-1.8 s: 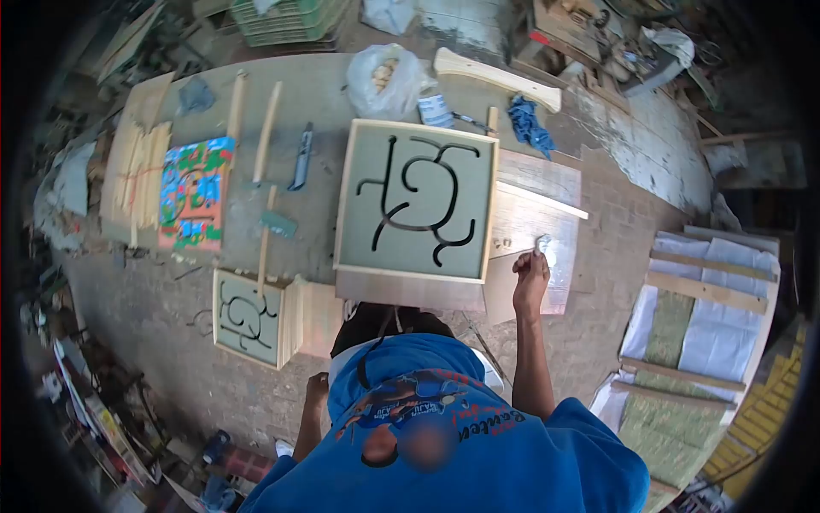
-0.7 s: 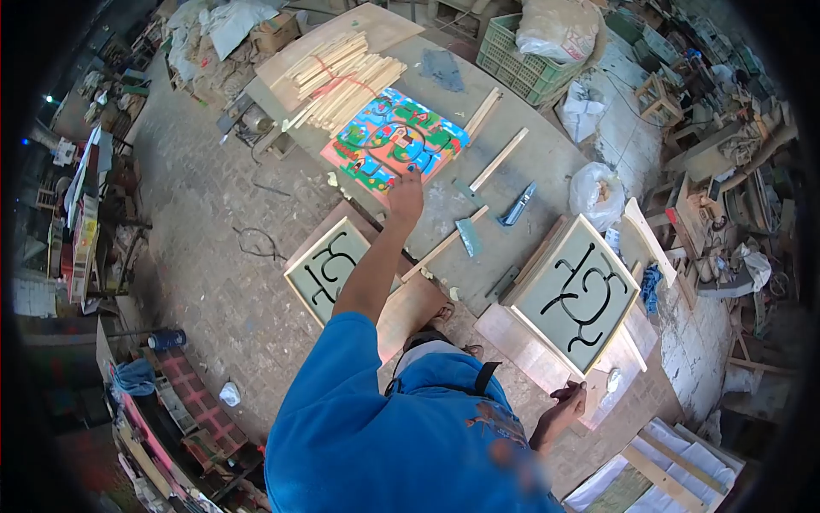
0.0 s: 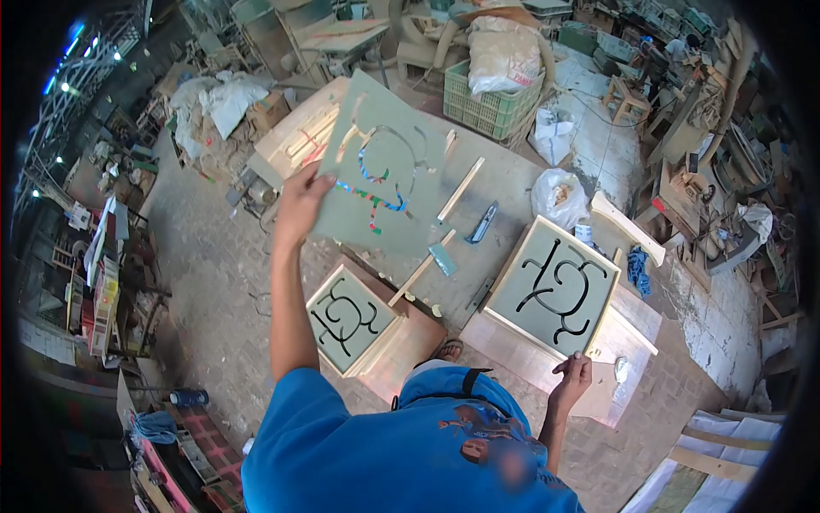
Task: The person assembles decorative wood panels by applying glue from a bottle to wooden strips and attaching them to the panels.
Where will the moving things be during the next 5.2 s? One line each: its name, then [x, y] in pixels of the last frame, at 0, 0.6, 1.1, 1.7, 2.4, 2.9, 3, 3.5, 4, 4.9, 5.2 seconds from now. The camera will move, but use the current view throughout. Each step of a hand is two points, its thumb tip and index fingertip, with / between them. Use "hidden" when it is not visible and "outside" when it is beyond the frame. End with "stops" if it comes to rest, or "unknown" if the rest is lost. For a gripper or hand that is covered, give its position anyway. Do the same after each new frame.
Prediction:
maze panel with colorful front and green back: [381, 169] [549, 260] [603, 280] [601, 310] [584, 307] [559, 290] stops
left hand: [332, 178]/[334, 165] [476, 281]/[484, 254] [554, 286]/[558, 257] [573, 216]/[577, 213] [526, 286]/[523, 275] [508, 272]/[509, 261] [507, 274]/[508, 263] [516, 275]/[511, 253] stops
right hand: [581, 355]/[570, 358] [646, 373]/[649, 357] [665, 370]/[666, 352] [658, 353]/[663, 339] [619, 355]/[627, 352] [604, 322]/[612, 321] [601, 324]/[608, 322] [598, 325]/[609, 324] [598, 321]/[608, 322] stops

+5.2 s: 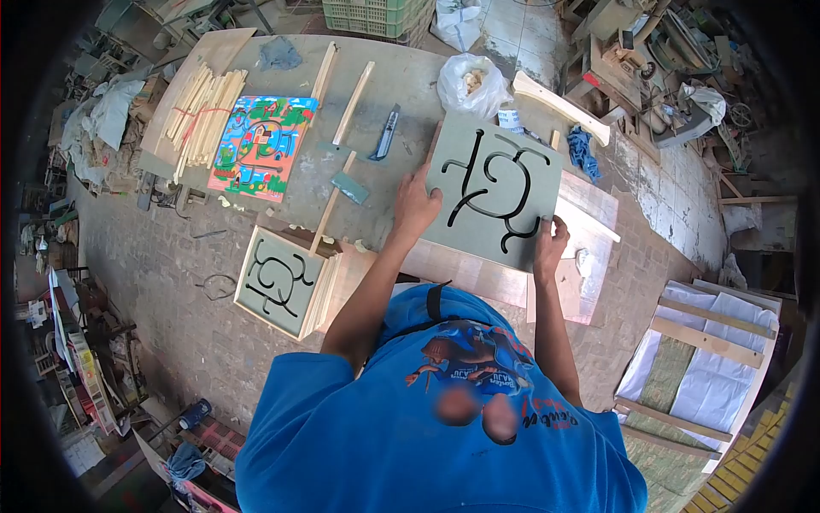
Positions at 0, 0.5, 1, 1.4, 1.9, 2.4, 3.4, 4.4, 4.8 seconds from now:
pale wooden strip: [588, 221] [588, 221] [588, 221] [588, 221] [588, 221] [588, 221] [588, 221] [597, 220] [612, 215]
pale wooden strip: [589, 217] [589, 217] [589, 217] [589, 217] [589, 217] [589, 217] [589, 217] [598, 216] [612, 212]
left hand: [434, 193]/[425, 165] [435, 194]/[426, 168] [433, 187]/[424, 161] [435, 186]/[426, 161] [434, 191]/[424, 164] [433, 189]/[424, 165] [332, 239]/[330, 227] [348, 300]/[346, 291] [354, 283]/[353, 270]
right hand: [546, 218]/[553, 218] [546, 219]/[554, 219] [549, 218]/[551, 219] [553, 216]/[553, 218] [551, 218]/[552, 217] [562, 220]/[551, 217] [616, 256]/[617, 251] [635, 244]/[631, 237] [633, 225]/[634, 215]

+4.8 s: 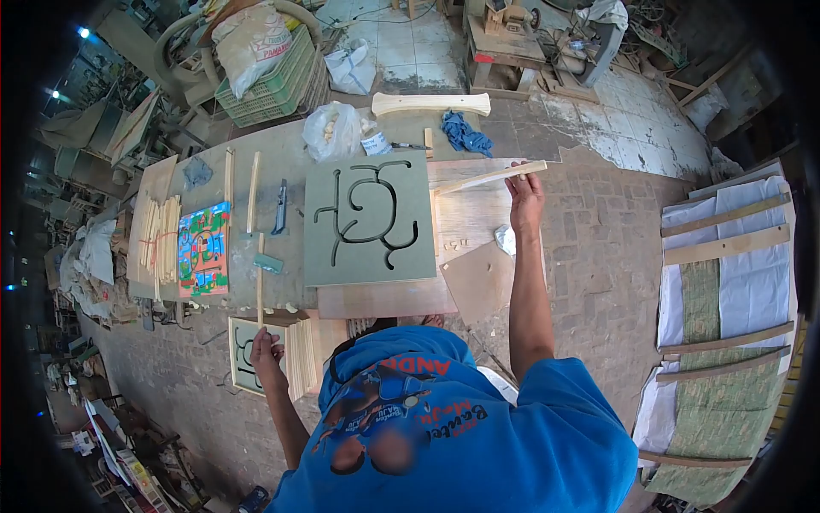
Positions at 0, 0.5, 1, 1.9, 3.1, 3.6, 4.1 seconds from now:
pale wooden strip: [492, 178] [518, 218] [453, 242] [426, 234] [269, 247] [272, 246] [277, 245]
pale wooden strip: [492, 174] [523, 219] [457, 244] [435, 239] [502, 184] [485, 173] [480, 175]
left hand: [266, 337]/[266, 328] [411, 236]/[432, 225] [433, 275]/[447, 271] [400, 266]/[406, 260] [260, 269]/[269, 245] [266, 264]/[272, 244] [268, 262]/[275, 242]
right hand: [523, 175]/[522, 163] [567, 144]/[539, 114] [484, 215]/[464, 203] [448, 225]/[439, 219] [513, 178]/[508, 176] [488, 164]/[487, 159] [484, 167]/[484, 165]

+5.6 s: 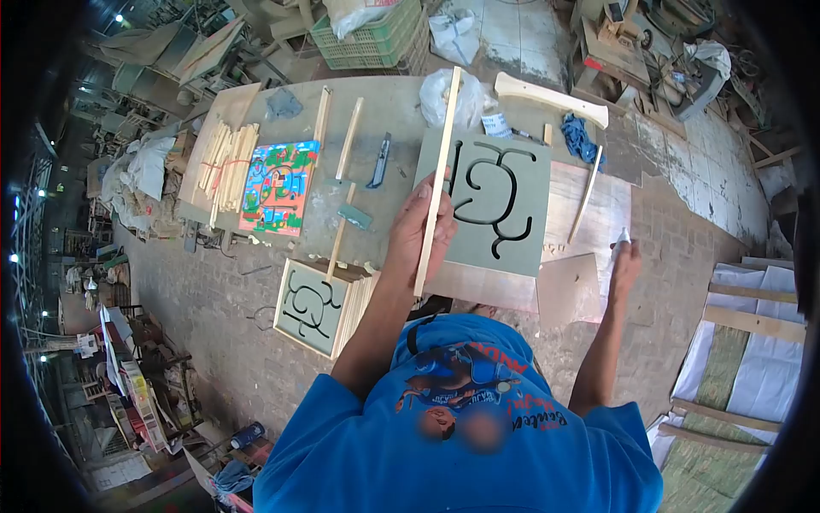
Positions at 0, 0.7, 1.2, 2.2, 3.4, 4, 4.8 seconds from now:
pale wooden strip: [438, 181] [515, 182] [523, 212] [523, 229] [498, 218] [474, 202] [486, 209]
small white glue bottle: [621, 242] [567, 266] [567, 274] [556, 274] [521, 309] [505, 333] [619, 267]
left hand: [422, 187]/[447, 172] [493, 202]/[513, 173] [505, 233]/[521, 198] [502, 251]/[518, 214] [481, 229]/[497, 194] [457, 211]/[472, 179] [460, 235]/[490, 202]
right hand: [619, 240]/[620, 240] [549, 267]/[541, 259] [541, 273]/[535, 264] [538, 262]/[525, 274] [495, 301]/[491, 299] [475, 329]/[484, 335] [604, 248]/[587, 261]

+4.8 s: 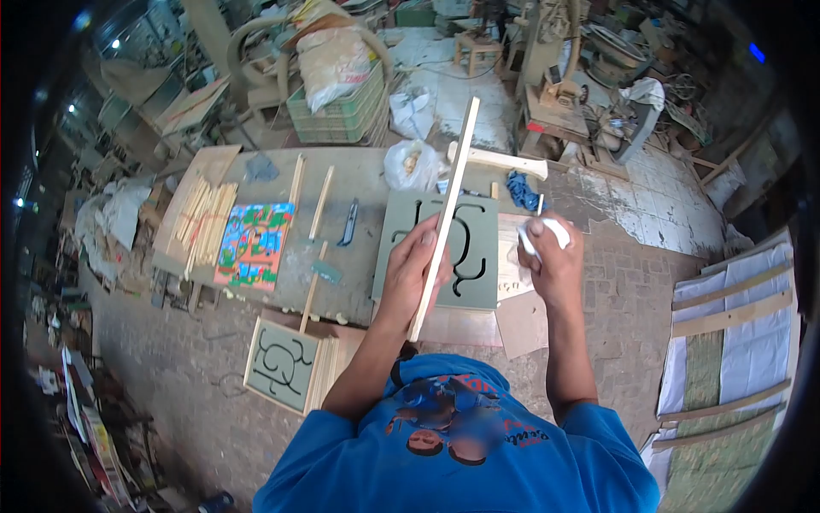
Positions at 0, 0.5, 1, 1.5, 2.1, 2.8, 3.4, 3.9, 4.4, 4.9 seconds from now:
pale wooden strip: [447, 217] [460, 230] [467, 235] [476, 242] [482, 247] [442, 238] [450, 234] [459, 231] [470, 237] [464, 236]
small white glue bottle: [546, 235] [491, 247] [498, 238] [522, 213] [555, 178] [586, 181] [562, 240] [549, 270] stops
left hand: [431, 234]/[449, 214] [439, 242]/[456, 226] [445, 249]/[463, 233] [453, 258]/[471, 242] [457, 264]/[475, 250] [420, 255]/[441, 241] [437, 240]/[453, 226] [447, 234]/[459, 221] [454, 247]/[469, 235] [444, 244]/[463, 232]
right hand: [531, 222]/[524, 240] [464, 244]/[469, 251] [473, 230]/[479, 246] [501, 200]/[500, 219] [536, 162]/[532, 182] [582, 176]/[578, 183] [531, 240]/[531, 217] [478, 265]/[468, 234] [521, 191]/[518, 145] [522, 205]/[502, 177]

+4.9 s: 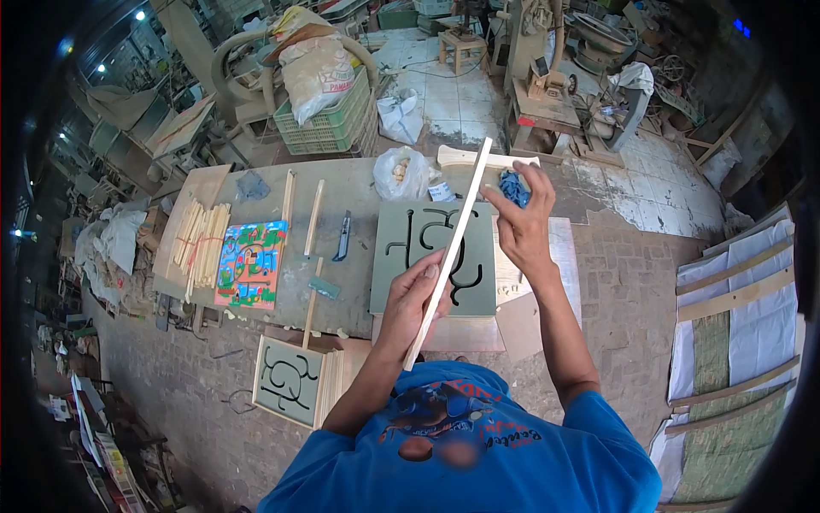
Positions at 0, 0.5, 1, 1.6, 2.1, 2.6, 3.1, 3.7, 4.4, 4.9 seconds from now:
pale wooden strip: [452, 254] [355, 252] [343, 253] [409, 257] [413, 295] [408, 310] [402, 315] stops
left hand: [432, 265]/[451, 249] [347, 267]/[357, 253] [340, 263]/[341, 256] [397, 265]/[403, 255] [387, 293]/[390, 282] [353, 322]/[349, 306] stops
right hand: [511, 214]/[488, 188] [563, 278]/[576, 262] [572, 300]/[575, 297] [432, 265]/[426, 251] [438, 299]/[433, 293] [438, 313]/[431, 306] stops

